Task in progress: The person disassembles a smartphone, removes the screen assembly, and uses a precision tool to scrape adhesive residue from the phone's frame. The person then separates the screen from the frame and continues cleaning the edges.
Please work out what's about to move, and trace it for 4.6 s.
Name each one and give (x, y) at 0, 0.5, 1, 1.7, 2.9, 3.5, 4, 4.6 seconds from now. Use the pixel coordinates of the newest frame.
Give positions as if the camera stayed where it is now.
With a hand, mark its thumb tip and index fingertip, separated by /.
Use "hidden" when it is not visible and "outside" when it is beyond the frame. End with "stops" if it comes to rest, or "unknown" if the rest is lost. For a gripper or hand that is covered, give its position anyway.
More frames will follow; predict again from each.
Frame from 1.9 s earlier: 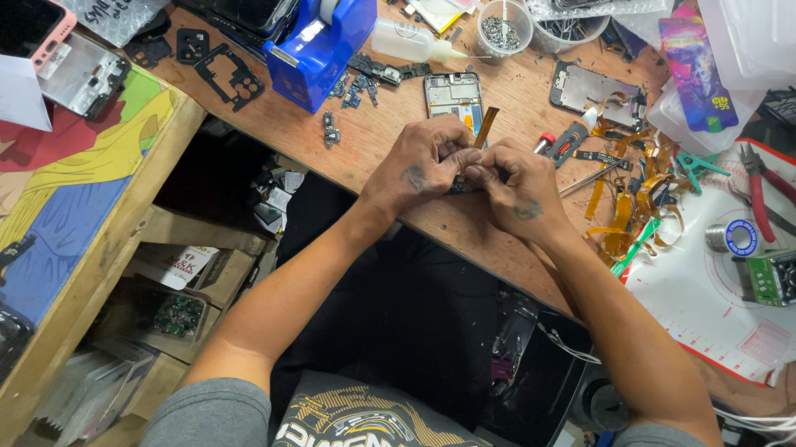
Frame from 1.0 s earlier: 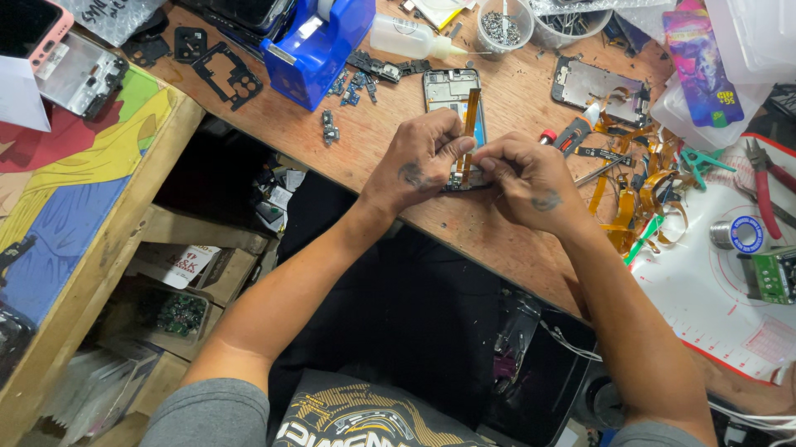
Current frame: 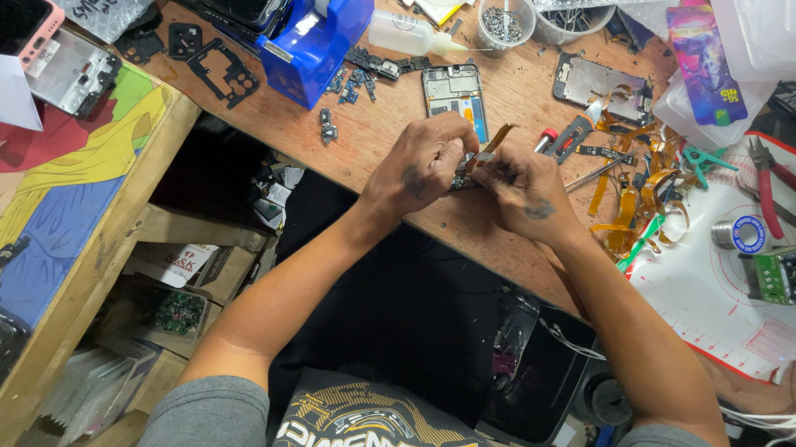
orange flex ribbon cable: (491, 145) (485, 147) (480, 141) (470, 132) (473, 119) stops
red-capped precision screwdriver: (544, 144) (544, 144) (544, 144) (530, 161) (522, 173) (518, 174) (515, 176) (488, 175)
left hand: (458, 143)/(467, 151) (452, 148)/(467, 148) (456, 147)/(464, 146) (477, 149)/(472, 96) (471, 132)/(464, 76) stops
right hand: (478, 173)/(492, 174) (479, 172)/(486, 172) (512, 153)/(506, 145) (518, 166)/(552, 121) (506, 168)/(538, 132) (505, 170)/(536, 135) (506, 169)/(537, 137) (491, 185)/(501, 154)

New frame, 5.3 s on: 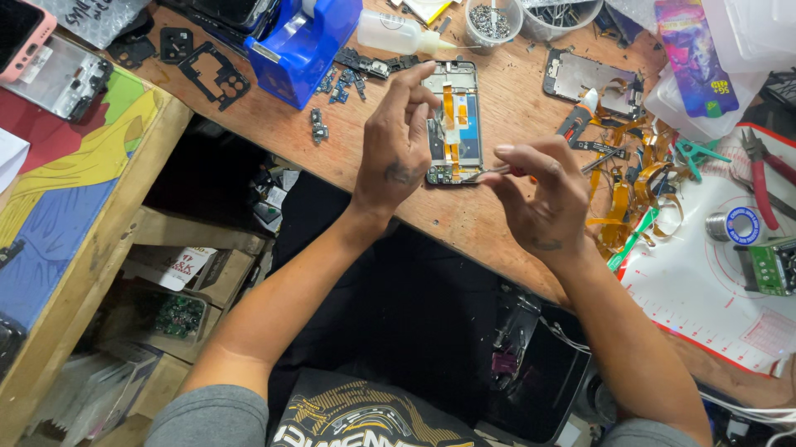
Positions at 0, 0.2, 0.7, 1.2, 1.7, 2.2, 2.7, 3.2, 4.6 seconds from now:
red-capped precision screwdriver: (494, 171) (497, 162) (495, 167) (494, 166) (499, 162) (532, 141) (544, 135) (553, 132) (486, 165)
left hand: (428, 105)/(432, 63) (412, 99)/(422, 69) (447, 183)/(452, 173) (457, 186)/(455, 181) (461, 183)/(454, 179) (458, 182)/(454, 178) (465, 178)/(460, 171) (455, 155)/(464, 148) (426, 180)/(441, 155)
right hand: (484, 175)/(502, 136) (505, 169)/(523, 127) (483, 174)/(509, 134) (496, 164)/(510, 123) (505, 170)/(512, 128) (543, 141)/(577, 98) (550, 133)/(589, 94) (559, 131)/(595, 87) (488, 172)/(508, 136)

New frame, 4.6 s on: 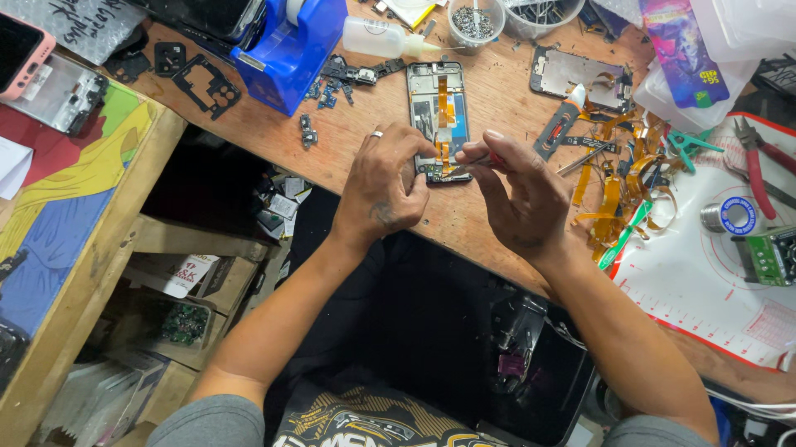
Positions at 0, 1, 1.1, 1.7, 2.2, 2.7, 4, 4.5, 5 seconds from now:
red-capped precision screwdriver: (473, 164) (434, 168) (440, 170) (422, 170) (450, 159) (455, 161) (535, 116) (525, 139) (523, 135)
left hand: (416, 180)/(430, 155) (418, 179)/(427, 163) (423, 180)/(427, 165) (445, 189)/(439, 173) (446, 185)/(440, 174) (445, 186)/(441, 173) (442, 181)/(436, 172) (445, 178)/(434, 158) (449, 151)/(438, 145)
right hand: (476, 170)/(492, 134) (449, 182)/(463, 146) (456, 172)/(466, 143) (448, 183)/(462, 150) (461, 166)/(475, 133) (451, 187)/(469, 151) (509, 128)/(522, 86) (487, 147)/(491, 110) (487, 145)/(488, 113)

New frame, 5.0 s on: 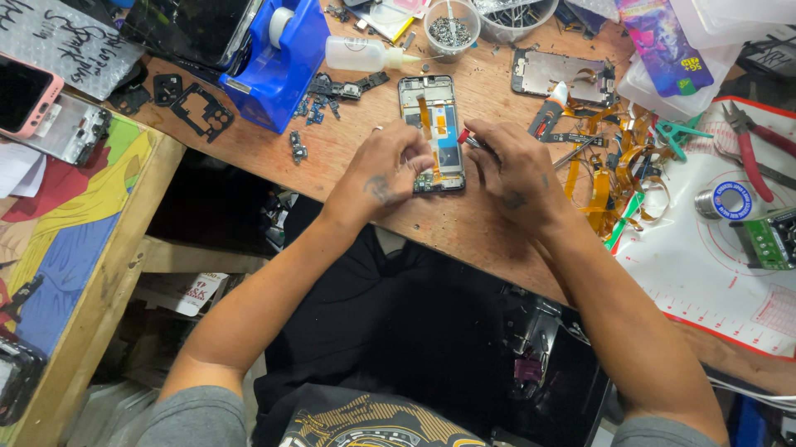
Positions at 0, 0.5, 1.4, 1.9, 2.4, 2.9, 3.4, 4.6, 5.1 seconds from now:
orange flex ribbon cable: (428, 134) (428, 134) (435, 131) (454, 127) (588, 122) hidden hidden hidden hidden
red-capped precision screwdriver: (474, 144) (496, 152) (450, 168) stops
small green circuit board: (425, 184) (425, 184) (425, 184) (425, 184) (425, 184) (425, 184) (427, 184) (460, 152) (458, 155)
left hand: (434, 160)/(424, 155) (440, 5)/outside (420, 125)/(423, 91) (424, 138)/(428, 100) (420, 131)/(428, 110) (418, 130)/(428, 108) (417, 134)/(426, 107) (456, 173)/(451, 161) (441, 163)/(443, 157)
right hand: (470, 151)/(469, 121) (477, 149)/(472, 127) (446, 185)/(437, 179) (476, 148)/(476, 143) (616, 118)/(613, 121) (512, 146)/(515, 137) (430, 202)/(435, 169) (470, 156)/(474, 127) (466, 162)/(471, 145)

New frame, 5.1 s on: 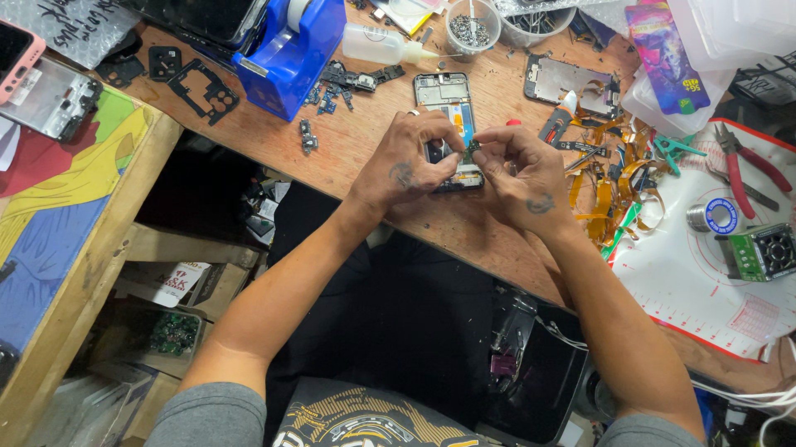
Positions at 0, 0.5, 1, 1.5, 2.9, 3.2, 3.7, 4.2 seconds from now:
opened smartphone frame with screen: (448, 130) (448, 130) (448, 130) (448, 130) (447, 130) (448, 127) (465, 113) (468, 116)
small green circuit board: (470, 150) (476, 146) (464, 153) (441, 180) (306, 127) stops
left hand: (455, 157)/(456, 151) (434, 143)/(451, 140) (453, 155)/(448, 150) (427, 203)/(421, 185) (416, 171)/(410, 139) (434, 153)/(413, 121) (452, 141)/(446, 104) (456, 129)/(456, 109)
right hand: (477, 158)/(481, 141) (486, 156)/(481, 134) (474, 163)/(477, 140) (474, 154)/(476, 142) (449, 186)/(470, 143) (451, 190)/(468, 146) (462, 170)/(480, 126) (451, 189)/(477, 123)

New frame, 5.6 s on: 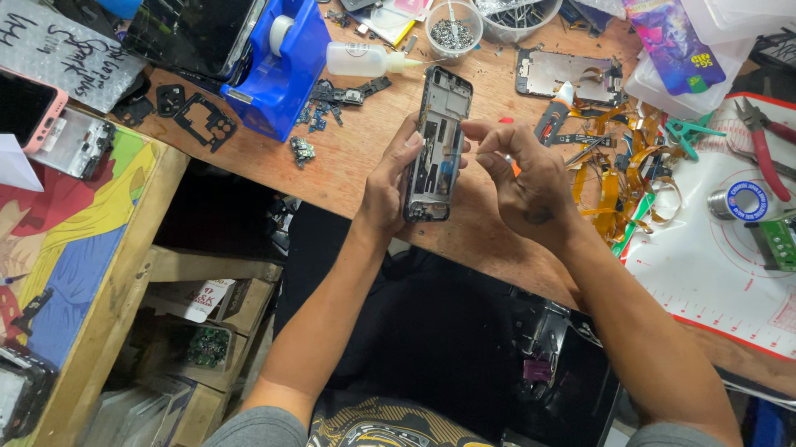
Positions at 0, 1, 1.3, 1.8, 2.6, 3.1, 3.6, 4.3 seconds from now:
opened smartphone frame with screen: (438, 144) (444, 138) (445, 140) (443, 139) (458, 135) (460, 133) stops
left hand: (414, 133)/(450, 119) (445, 155)/(430, 93) (446, 155)/(430, 95) (443, 152)/(422, 98) (458, 145)/(435, 98) (484, 214)/(448, 98) (471, 204)/(463, 124) (459, 205)/(443, 125)
right hand: (483, 154)/(489, 152) (445, 200)/(447, 144) (453, 200)/(449, 143) (458, 190)/(449, 145) (468, 179)/(455, 137) (472, 173)/(457, 141) (471, 173)/(461, 142) (468, 172)/(470, 137)

